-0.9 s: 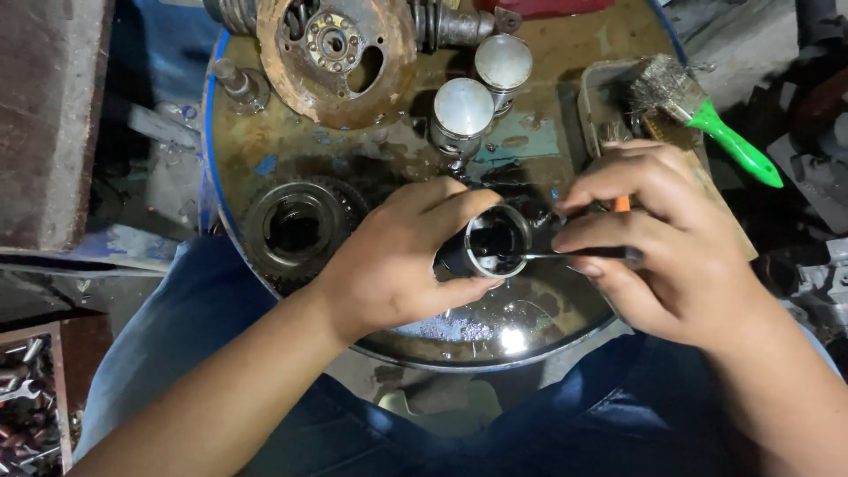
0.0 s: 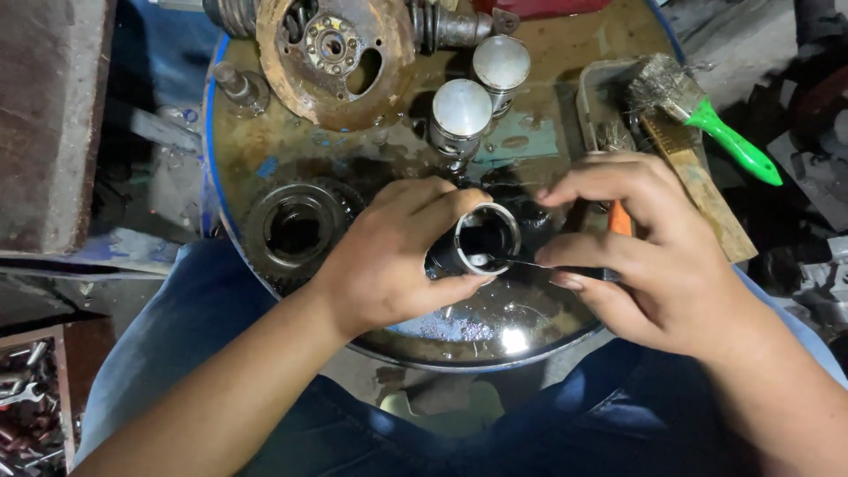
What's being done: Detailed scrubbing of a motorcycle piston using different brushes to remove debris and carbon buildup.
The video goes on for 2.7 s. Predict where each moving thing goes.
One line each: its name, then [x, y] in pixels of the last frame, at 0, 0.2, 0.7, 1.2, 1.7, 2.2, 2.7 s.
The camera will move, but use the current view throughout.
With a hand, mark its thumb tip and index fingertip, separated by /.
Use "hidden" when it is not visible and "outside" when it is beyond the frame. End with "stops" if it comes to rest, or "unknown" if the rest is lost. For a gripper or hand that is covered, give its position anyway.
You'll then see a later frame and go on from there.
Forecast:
hollow metal piston with dark sides: [478, 242] [483, 240] [482, 243] [482, 244] [487, 255] [489, 251] [494, 259]
thin black-handled brush: [554, 268] [589, 271] [590, 268] [572, 260] [582, 269] [612, 278] [651, 287]
left hand: [488, 279]/[489, 208] [491, 281]/[494, 205] [490, 280]/[491, 209] [490, 280]/[491, 208] [490, 293]/[494, 214] [498, 289]/[498, 216] [501, 303]/[498, 219]
right hand: [576, 280]/[550, 259] [596, 280]/[564, 257] [607, 280]/[578, 255] [594, 271]/[564, 249] [604, 280]/[570, 257] [631, 298]/[596, 264] [666, 301]/[622, 266]

